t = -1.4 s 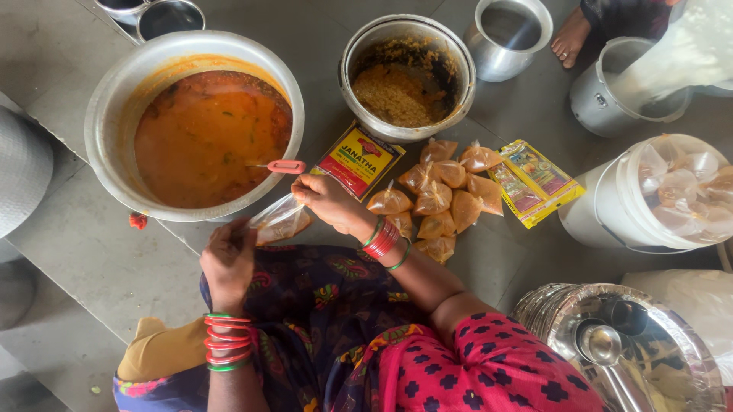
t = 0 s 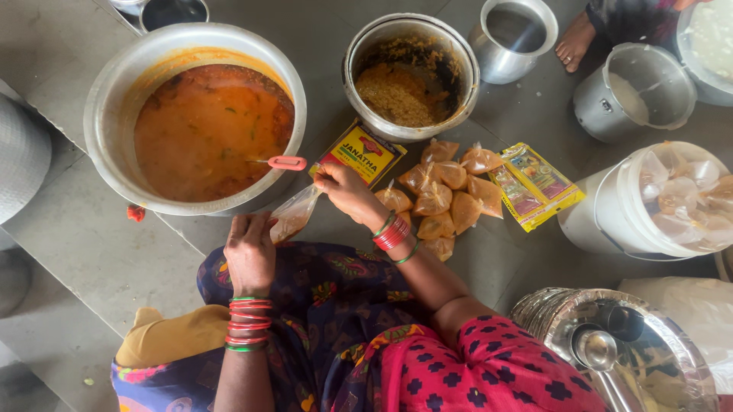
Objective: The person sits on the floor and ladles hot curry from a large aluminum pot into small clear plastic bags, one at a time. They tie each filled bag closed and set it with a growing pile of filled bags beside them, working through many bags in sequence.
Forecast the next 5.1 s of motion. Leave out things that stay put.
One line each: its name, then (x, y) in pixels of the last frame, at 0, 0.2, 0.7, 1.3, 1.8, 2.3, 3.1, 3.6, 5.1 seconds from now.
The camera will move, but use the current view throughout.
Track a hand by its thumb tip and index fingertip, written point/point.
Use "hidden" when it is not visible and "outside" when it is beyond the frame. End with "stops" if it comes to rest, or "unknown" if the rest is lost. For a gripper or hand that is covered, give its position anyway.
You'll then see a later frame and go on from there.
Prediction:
right hand: (317, 183)/(318, 186) (316, 183)/(317, 185) (308, 214)/(304, 207) (318, 212)/(315, 210) (322, 209)/(317, 210) (322, 208)/(316, 209) (321, 205)/(315, 205) stops

